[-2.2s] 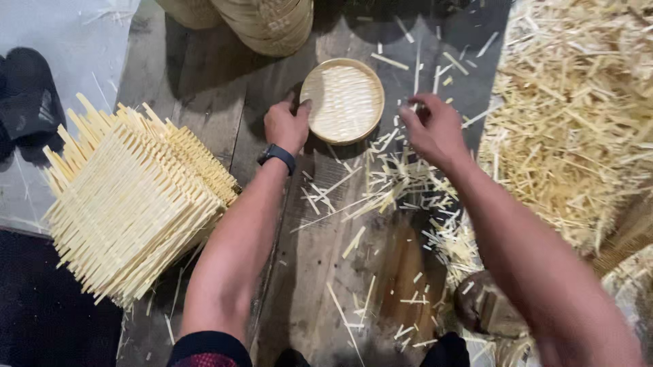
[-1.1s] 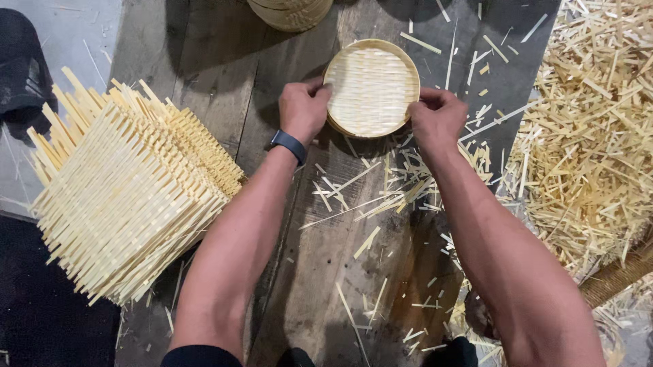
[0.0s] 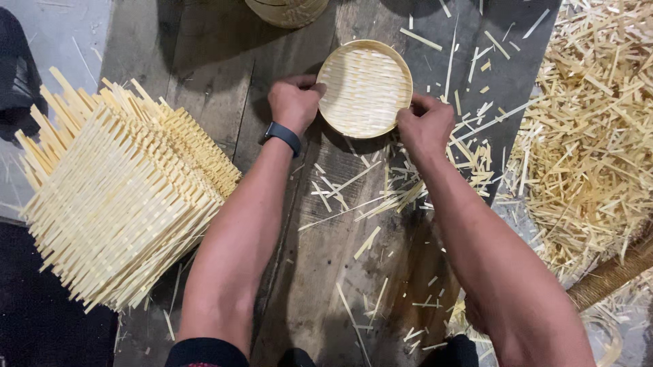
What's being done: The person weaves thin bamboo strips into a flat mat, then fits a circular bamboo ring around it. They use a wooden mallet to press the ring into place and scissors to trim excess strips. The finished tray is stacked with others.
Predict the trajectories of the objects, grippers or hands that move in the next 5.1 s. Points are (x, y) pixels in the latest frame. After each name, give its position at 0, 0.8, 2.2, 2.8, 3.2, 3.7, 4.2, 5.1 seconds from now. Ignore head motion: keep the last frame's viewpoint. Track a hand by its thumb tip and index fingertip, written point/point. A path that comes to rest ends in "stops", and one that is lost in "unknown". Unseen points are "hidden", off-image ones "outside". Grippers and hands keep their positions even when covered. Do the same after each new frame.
round woven bamboo tray: (364, 89) (363, 89) (388, 57) stops
dark round wooden block: hidden hidden (447, 290) (464, 330) (464, 330) (464, 330) hidden hidden
square woven bamboo mat: (102, 207) (102, 207) (102, 207) (84, 191) (94, 163) outside (446, 249) (435, 263)
left hand: (322, 87)/(314, 81) (320, 95)/(299, 83) (403, 248)/(398, 236) (136, 233)/(129, 214) (108, 205)/(87, 207) outside (391, 269)/(385, 241) (386, 251)/(371, 231)
right hand: (405, 110)/(408, 95) (410, 95)/(418, 82) (455, 272)/(446, 256) (453, 278)/(443, 275) (462, 273)/(451, 270) (464, 265)/(453, 261) (492, 265)/(474, 252) (454, 270)/(464, 263)

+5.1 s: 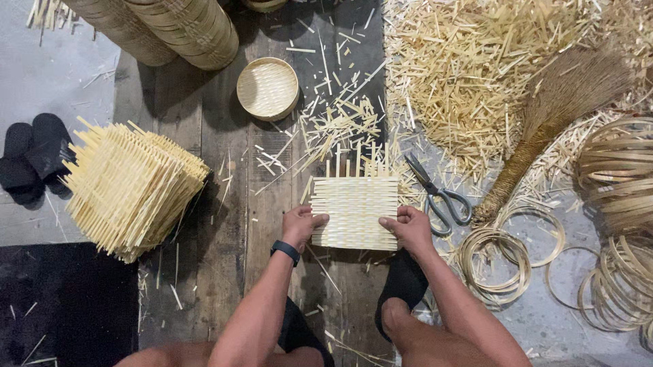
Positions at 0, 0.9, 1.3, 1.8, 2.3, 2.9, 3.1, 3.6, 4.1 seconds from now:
thin bamboo ring: (533, 232) (533, 232) (533, 232) (531, 233) (532, 229) (641, 264) (627, 274) (625, 252) (634, 306)
left hand: (326, 217)/(315, 208) (351, 242)/(348, 244) (354, 243)/(354, 247) (346, 244)/(347, 245) (351, 252)/(347, 251) (426, 257)/(420, 239) (471, 282)/(466, 257) (471, 265)/(470, 228) (550, 317)/(591, 246)
right hand: (382, 221)/(392, 216) (384, 223)/(393, 219) (379, 221)/(393, 217) (514, 236)/(519, 237) (539, 244)/(538, 242) outside outside (638, 225)/(641, 219) (632, 252)/(648, 236)

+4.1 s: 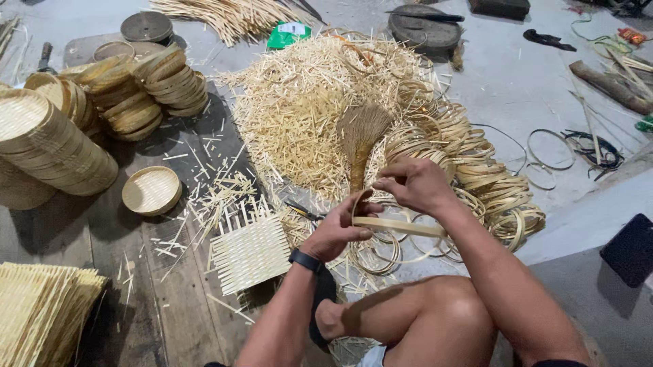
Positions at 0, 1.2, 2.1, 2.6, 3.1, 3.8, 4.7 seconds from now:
thin bamboo ring: (398, 211) (382, 212) (275, 260) (224, 226) (235, 251) (242, 244) (265, 251)
left hand: (366, 234)/(370, 194) (397, 212)/(386, 199) (278, 204)/(308, 231) (180, 220)/(195, 226) (195, 228)/(202, 243) (203, 241)/(213, 250) (243, 269)/(239, 268)
right hand: (377, 185)/(381, 176) (396, 201)/(396, 189) (295, 253)/(297, 233) (279, 157)/(276, 172) (279, 199)/(286, 225) (277, 207)/(280, 219) (293, 248)/(297, 244)

